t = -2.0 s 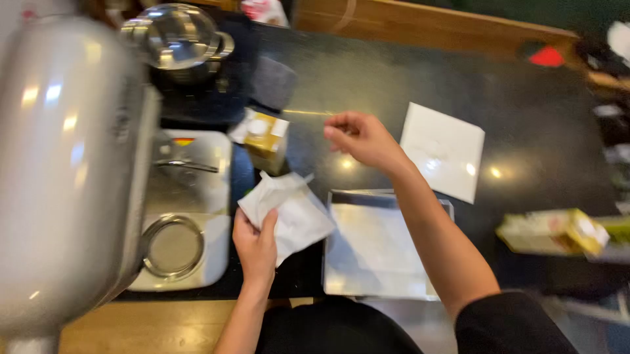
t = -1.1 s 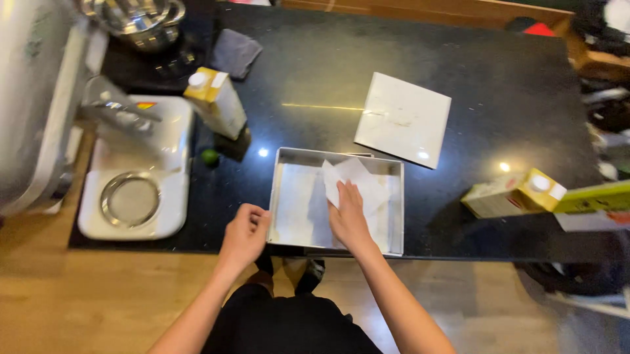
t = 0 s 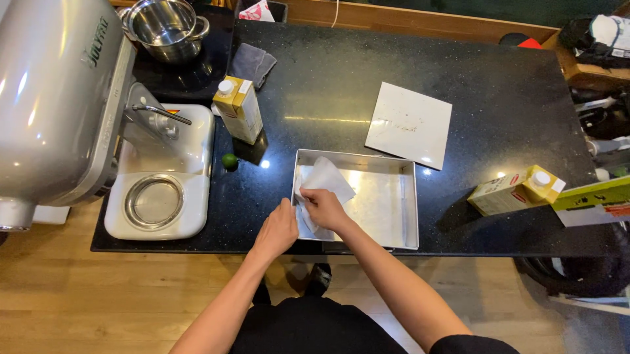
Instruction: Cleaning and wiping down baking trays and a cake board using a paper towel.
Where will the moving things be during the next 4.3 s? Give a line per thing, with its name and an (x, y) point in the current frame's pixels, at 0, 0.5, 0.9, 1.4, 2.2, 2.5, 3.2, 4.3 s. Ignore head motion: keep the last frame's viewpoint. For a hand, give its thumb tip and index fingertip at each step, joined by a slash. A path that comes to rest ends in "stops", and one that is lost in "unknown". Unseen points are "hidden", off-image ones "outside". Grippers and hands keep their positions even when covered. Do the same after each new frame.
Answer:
white paper towel: (324, 184) (311, 177) (297, 166) (323, 192) (315, 220) (339, 212) (325, 217) (303, 202)
large metal baking tray: (355, 200) (353, 212) (353, 220) (380, 211) (380, 211) (380, 211) (380, 211) (368, 206)
left hand: (292, 210)/(290, 215) (289, 217)/(288, 220) (290, 227)/(287, 227) (279, 182)/(301, 183) (299, 220)/(290, 213) (332, 216)/(322, 205) (332, 218)/(325, 207) (293, 221)/(298, 199)
right hand: (307, 206)/(297, 192) (306, 168)/(309, 171) (305, 158)/(306, 157) (349, 184)/(337, 182) (335, 223)/(341, 210) (346, 206)/(349, 205) (334, 220)/(340, 203) (305, 184)/(309, 184)

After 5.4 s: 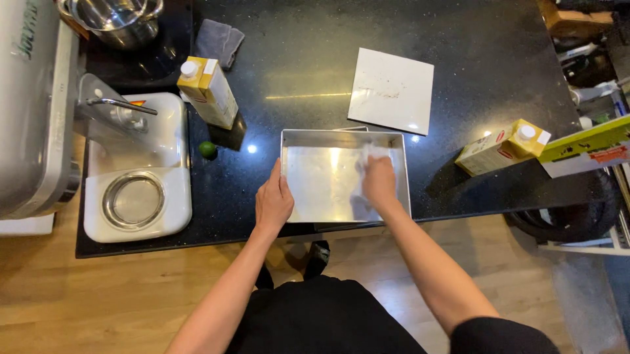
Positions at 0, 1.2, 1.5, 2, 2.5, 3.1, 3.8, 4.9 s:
white paper towel: (372, 157) (321, 193) (411, 156) (396, 207) (369, 226) (295, 219) (363, 186) (349, 155)
right hand: (368, 164)/(368, 163) (336, 198)/(328, 198) (391, 170)/(391, 168) (391, 220)/(393, 222) (372, 235)/(375, 234) (294, 223)/(292, 219) (377, 192)/(367, 184) (342, 171)/(343, 160)

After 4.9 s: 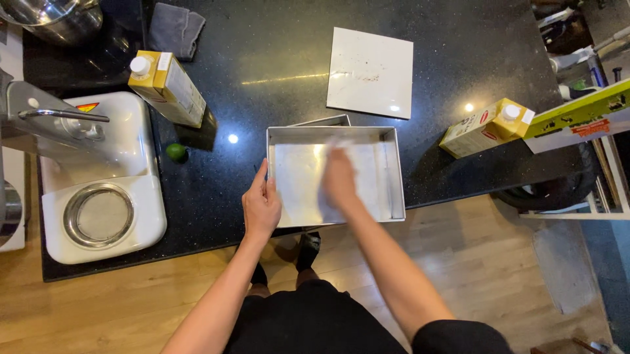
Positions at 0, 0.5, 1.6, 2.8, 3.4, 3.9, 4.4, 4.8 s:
white paper towel: (338, 147) (365, 147) (376, 143) (401, 136) (390, 163) (380, 215) (376, 209) (350, 221)
large metal baking tray: (335, 176) (339, 177) (352, 183) (342, 179) (346, 181) (342, 177) (342, 177) (344, 184)
left hand: (270, 182)/(266, 160) (273, 184)/(269, 161) (288, 187)/(286, 165) (281, 184)/(278, 161) (281, 182)/(279, 160) (278, 179)/(275, 158) (278, 180)/(277, 159) (281, 179)/(282, 160)
right hand: (331, 164)/(331, 151) (363, 166)/(367, 144) (375, 142)/(392, 140) (411, 135)/(410, 129) (391, 171)/(393, 175) (381, 217)/(387, 218) (386, 208)/(386, 205) (353, 227)/(355, 220)

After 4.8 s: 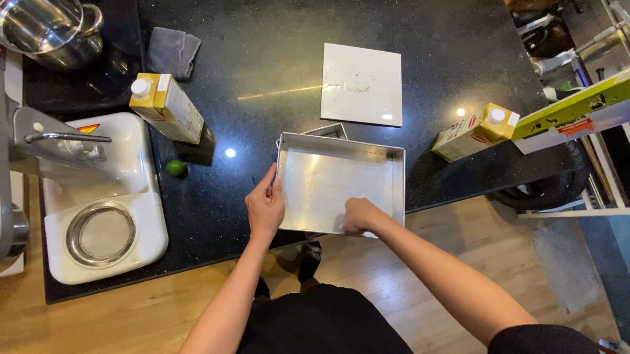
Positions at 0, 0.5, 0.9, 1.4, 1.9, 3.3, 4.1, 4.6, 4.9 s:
white paper towel: (346, 223) (303, 219) (306, 218) (308, 184) (288, 191) (286, 149) (269, 194) (324, 155) (412, 174)
large metal baking tray: (341, 186) (340, 179) (342, 182) (341, 182) (337, 181) (335, 173) (329, 169) (325, 164) (330, 162)
left hand: (278, 184)/(278, 164) (276, 186)/(273, 165) (280, 186)/(279, 167) (279, 186)/(276, 166) (274, 185)/(271, 166) (272, 183)/(268, 163) (260, 186)/(261, 166) (268, 185)/(249, 164) (275, 182)/(266, 164)
right hand: (350, 229)/(352, 222) (294, 195)/(283, 198) (316, 225)/(311, 220) (314, 189)/(324, 179) (297, 194)/(295, 192) (294, 157)/(291, 155) (262, 184)/(262, 188) (331, 166)/(323, 152) (420, 183)/(419, 172)

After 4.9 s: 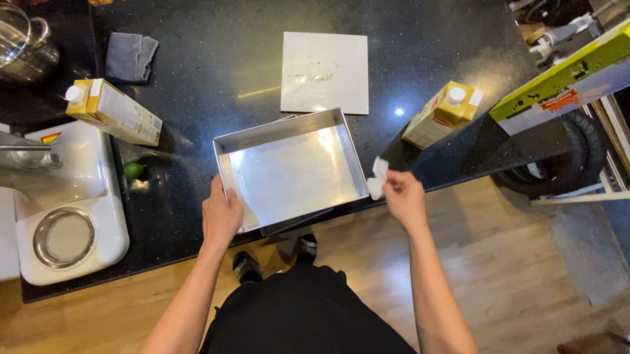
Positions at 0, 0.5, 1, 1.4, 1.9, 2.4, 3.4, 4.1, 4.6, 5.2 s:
white paper towel: (378, 178) (349, 139) (284, 214) (392, 146) (422, 162) (377, 175) (169, 284) hidden outside (128, 157)
large metal baking tray: (290, 169) (266, 125) (241, 102) (256, 139) (283, 165) (263, 167) (221, 192) (237, 129) (155, 126) (151, 137)
left hand: (233, 192)/(226, 174) (221, 189)/(216, 178) (223, 187)/(213, 178) (203, 198)/(186, 181) (190, 188)/(183, 158) (176, 192)/(197, 160) (205, 192)/(237, 168) (148, 172)/(124, 150) (188, 179)/(192, 179) (170, 193)/(173, 190)
right hand: (386, 187)/(386, 175) (327, 141)/(325, 129) (272, 170)/(270, 165) (344, 124)/(349, 128) (379, 132)/(379, 125) (369, 143)/(372, 136) (268, 140)/(266, 136) (348, 225)/(352, 231) (234, 219)/(231, 213) (180, 125)/(183, 125)

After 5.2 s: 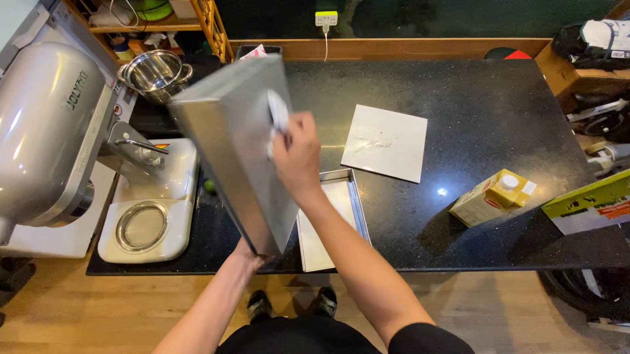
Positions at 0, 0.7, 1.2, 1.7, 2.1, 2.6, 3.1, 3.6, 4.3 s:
white paper towel: (277, 118) (331, 49) (317, 139) (306, 84) (320, 171) (327, 163) (312, 135) (312, 135) (305, 179)
large metal baking tray: (241, 155) (274, 145) (258, 123) (276, 149) (267, 170) (263, 188) (264, 181) (241, 180) (225, 180)
small metal baking tray: (333, 218) (333, 218) (333, 218) (333, 218) (333, 218) (333, 218) (342, 179) (362, 191) (330, 195)
left hand: (242, 201)/(244, 200) (243, 193)/(246, 190) (262, 153)/(264, 148) (264, 203)/(266, 196) (239, 218)/(234, 210) (232, 226)/(217, 225) (252, 231)/(235, 234) (246, 235)/(238, 243) (281, 240)/(286, 222)
right hand: (277, 136)/(278, 137) (325, 73)/(319, 77) (316, 164)/(312, 164) (303, 108)/(296, 92) (331, 198)/(326, 197) (345, 169)/(349, 172) (351, 243)/(346, 238) (421, 215)/(410, 213) (325, 250)/(317, 245)

